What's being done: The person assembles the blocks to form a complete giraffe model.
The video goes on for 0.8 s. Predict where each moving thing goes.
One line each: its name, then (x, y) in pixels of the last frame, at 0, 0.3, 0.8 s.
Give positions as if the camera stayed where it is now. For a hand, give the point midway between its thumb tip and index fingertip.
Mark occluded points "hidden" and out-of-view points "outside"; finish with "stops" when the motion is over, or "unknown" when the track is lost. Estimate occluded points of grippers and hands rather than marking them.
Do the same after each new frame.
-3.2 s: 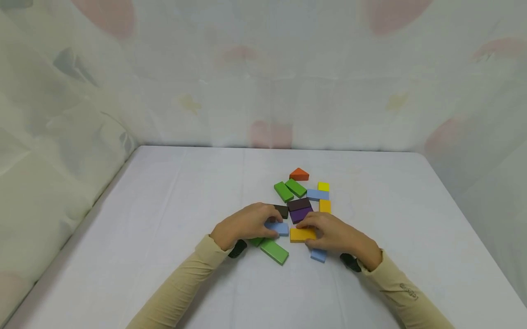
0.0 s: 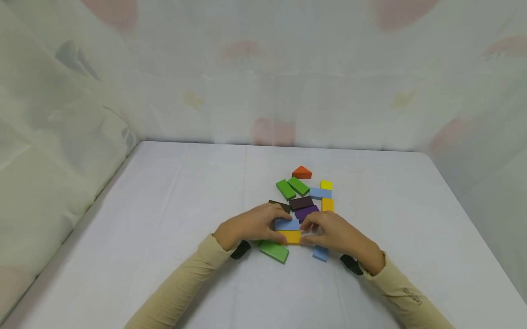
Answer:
right hand: (297, 239) (296, 238) (287, 244)

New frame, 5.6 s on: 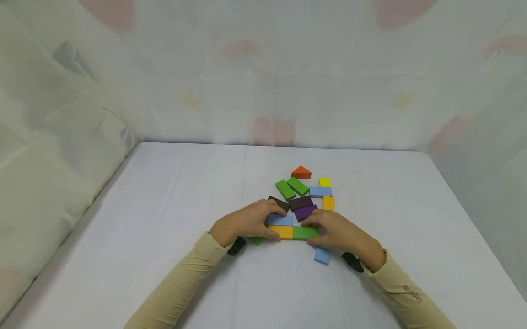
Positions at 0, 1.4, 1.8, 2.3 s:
right hand: (300, 237) (305, 218) (300, 219) (297, 230)

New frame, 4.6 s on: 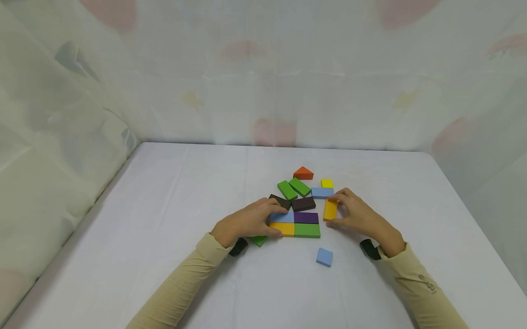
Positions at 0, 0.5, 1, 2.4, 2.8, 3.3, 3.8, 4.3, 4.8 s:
yellow-orange rectangular block: (330, 210) (332, 211) (327, 216) (308, 247) (309, 252) (313, 251) (315, 250) stops
right hand: (323, 213) (324, 213) (319, 219) (300, 253) (302, 247) (307, 243) (311, 243) (311, 241) (310, 238)

